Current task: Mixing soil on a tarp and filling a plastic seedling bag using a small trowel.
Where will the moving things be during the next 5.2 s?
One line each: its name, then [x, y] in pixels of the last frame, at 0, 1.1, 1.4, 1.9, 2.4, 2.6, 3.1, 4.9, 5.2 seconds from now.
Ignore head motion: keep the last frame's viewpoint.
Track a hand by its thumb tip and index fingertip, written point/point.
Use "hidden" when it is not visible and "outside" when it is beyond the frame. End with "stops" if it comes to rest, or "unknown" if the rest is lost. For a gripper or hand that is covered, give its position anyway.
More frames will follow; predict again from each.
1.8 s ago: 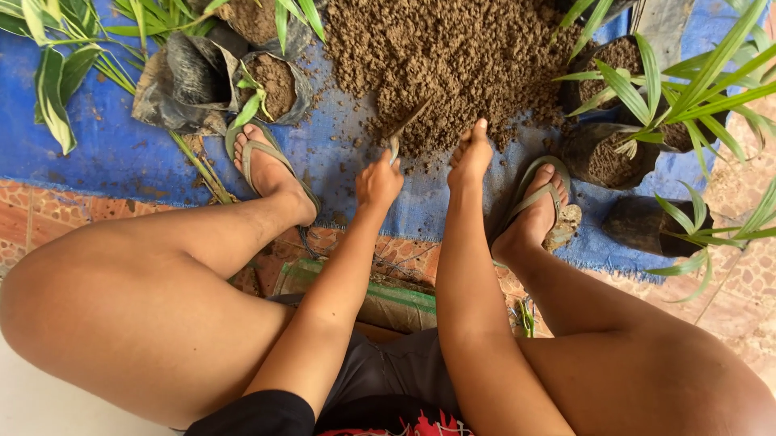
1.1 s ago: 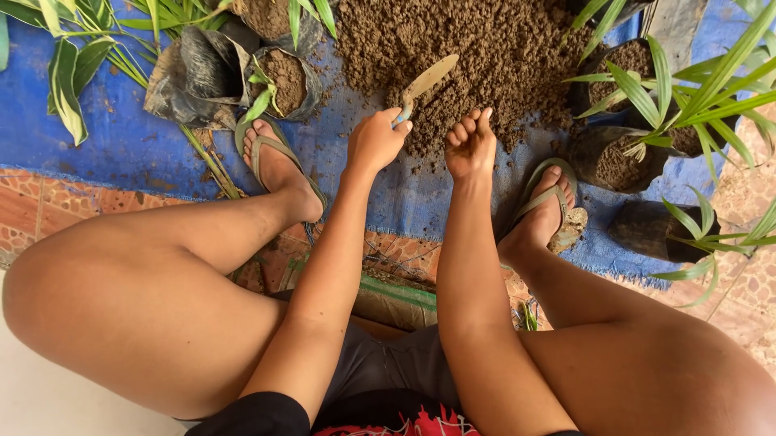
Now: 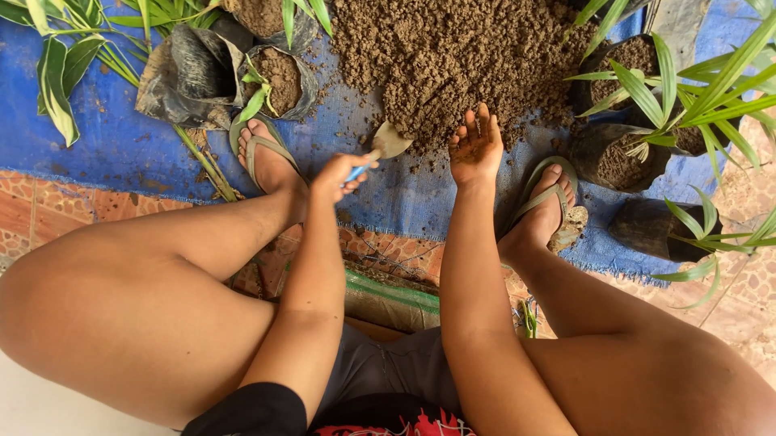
small trowel with blue handle: [381, 148] [385, 45] [406, 99] [405, 90] [407, 104] [395, 88] [371, 74] [441, 82] [441, 82]
left hand: [370, 154]/[372, 166] [385, 94]/[374, 77] [402, 136]/[396, 134] [412, 137]/[396, 125] [404, 151]/[393, 144] [404, 126]/[392, 130] [378, 127]/[367, 119] unknown
right hand: [498, 116]/[485, 109] [471, 119]/[461, 110] [465, 122]/[456, 113] [459, 122]/[452, 114] [459, 125]/[452, 119] [450, 120]/[445, 121] [459, 128]/[453, 129] [447, 124]/[438, 122] [449, 118]/[438, 118]

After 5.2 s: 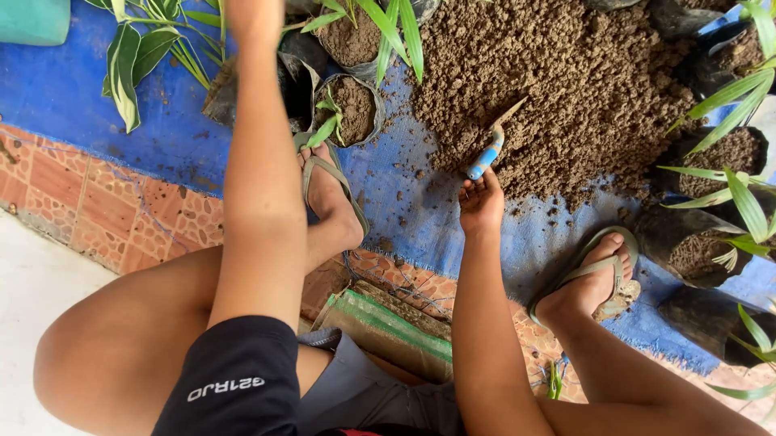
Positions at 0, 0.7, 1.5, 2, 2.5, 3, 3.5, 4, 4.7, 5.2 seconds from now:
black plastic seedling bag: hidden hidden [244, 30] [227, 17] [350, 105] [508, 217] [504, 225] [480, 230] [505, 229] [489, 222]
stack of empty black plastic bags: [297, 91] [297, 91] [269, 63] [259, 54] [303, 85] stops
right hand: [492, 168]/[481, 166] [486, 167]/[480, 159] [491, 166]/[485, 159] [491, 165]/[484, 158] [507, 164]/[501, 159] [534, 201]/[548, 179] [517, 245]/[531, 229] [502, 246]/[514, 235] [516, 245]/[514, 243] [506, 251]/[508, 240]

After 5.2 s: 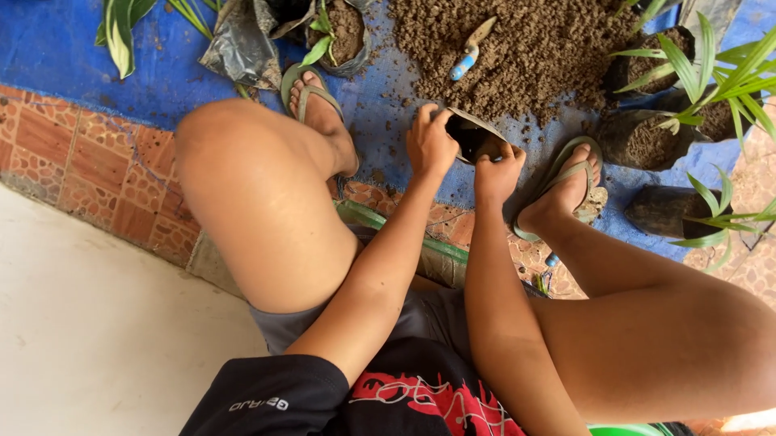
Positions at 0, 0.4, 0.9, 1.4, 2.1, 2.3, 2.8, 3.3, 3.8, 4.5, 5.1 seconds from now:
small trowel with blue handle: [472, 48] [472, 48] [472, 48] [467, 33] [432, 51] [435, 48] [438, 32] [431, 77] [418, 86] [405, 95] [443, 81]
black plastic seedling bag: [473, 136] [474, 138] [478, 132] [451, 133] [448, 130] [451, 127] [445, 115] [452, 124] [467, 122] [448, 135] [447, 135]
left hand: [445, 130]/[453, 117] [446, 133]/[451, 120] [455, 115]/[463, 109] [447, 63]/[445, 72] [432, 55]/[425, 69] [432, 50]/[430, 67] [415, 52]/[414, 70] [411, 77]/[388, 86] [444, 126]/[436, 135] [388, 105]/[384, 104] [440, 87]/[434, 86]
right hand: [490, 161]/[491, 150] [490, 161]/[495, 145] [481, 159]/[494, 128] [463, 158]/[476, 127] [463, 151]/[473, 123] [464, 149]/[476, 123] [463, 139]/[473, 108] [463, 143]/[480, 108] [462, 149]/[473, 117] [464, 153]/[477, 127] [463, 146]/[475, 128]

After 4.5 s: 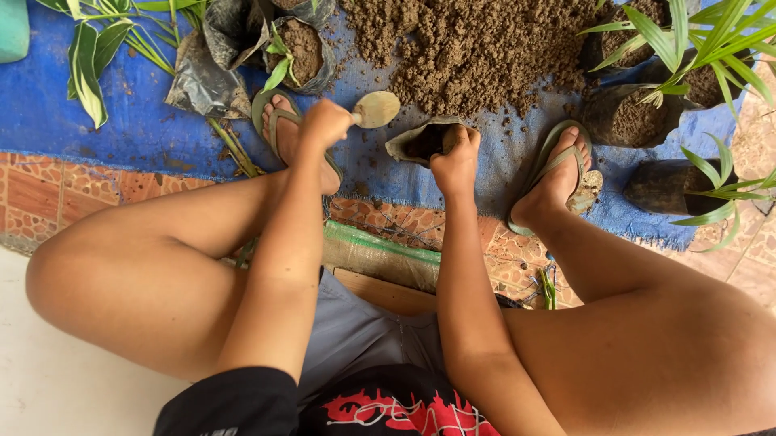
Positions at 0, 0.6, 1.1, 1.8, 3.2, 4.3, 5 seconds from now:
small trowel with blue handle: [367, 113] [409, 89] [388, 59] [391, 140] [394, 126] [374, 91] [390, 90]
left hand: [353, 126]/[349, 124] [406, 95]/[402, 94] [370, 71]/[368, 72] [363, 141]/[363, 139] [373, 136]/[370, 142] [366, 116]/[371, 112] [403, 136]/[403, 138]
right hand: [442, 160]/[452, 131] [439, 154]/[450, 132] [441, 154]/[444, 118] [444, 159]/[448, 109] [419, 158]/[443, 101] [429, 168]/[446, 115] [431, 168]/[448, 118]

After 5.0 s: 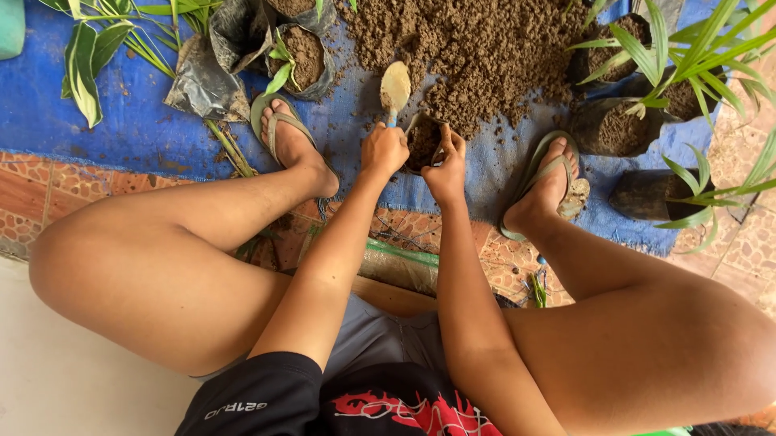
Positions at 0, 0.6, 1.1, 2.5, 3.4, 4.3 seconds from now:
small trowel with blue handle: [394, 97] [403, 94] [420, 147] hidden hidden [426, 169]
black plastic seedling bag: [422, 142] [430, 146] [431, 149] [432, 152] [439, 135] [431, 146]
left hand: [405, 142]/[405, 144] [401, 144]/[398, 150] [398, 154]/[393, 163] [406, 162]/[406, 164] [421, 152]/[420, 162] [409, 174]/[408, 179]
right hand: [432, 173]/[449, 125] [440, 176]/[456, 132] [436, 178]/[448, 137] [450, 163]/[448, 169] [434, 173]/[430, 187] [425, 178]/[419, 190]

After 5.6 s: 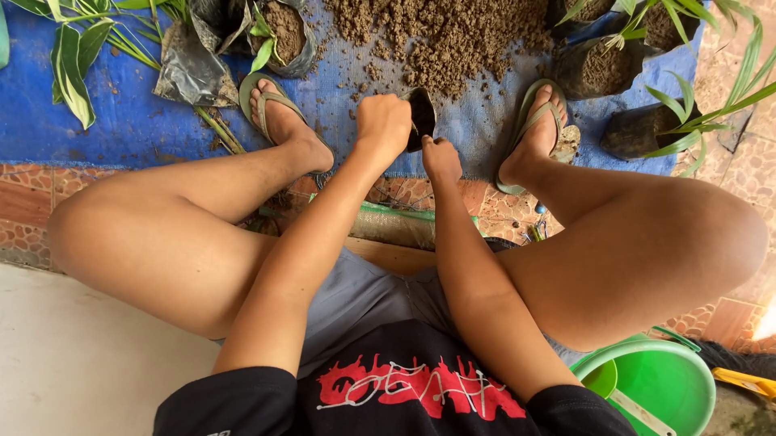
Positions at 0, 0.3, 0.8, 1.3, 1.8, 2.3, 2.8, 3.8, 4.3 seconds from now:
small trowel with blue handle: [413, 127] [414, 112] hidden hidden hidden [424, 105] [409, 123] [425, 134] [435, 131]
black plastic seedling bag: [420, 117] [419, 108] [426, 114] [426, 120] [423, 121] [423, 110] [419, 111] [437, 120] [435, 121]
left hand: [395, 117]/[392, 123] [401, 115]/[400, 125] [405, 111]/[402, 127] [398, 121]/[400, 136] [392, 117]/[394, 132] [405, 109]/[402, 124] [395, 122]/[391, 133] [405, 128]/[401, 143] [412, 136]/[409, 138]
right hand: [431, 140]/[431, 147] [437, 137]/[436, 140] [443, 134]/[436, 140] [442, 136]/[440, 138] [436, 134]/[439, 141] [442, 131]/[436, 135] [444, 131]/[439, 134] [462, 121]/[462, 132] [431, 149]/[426, 158]

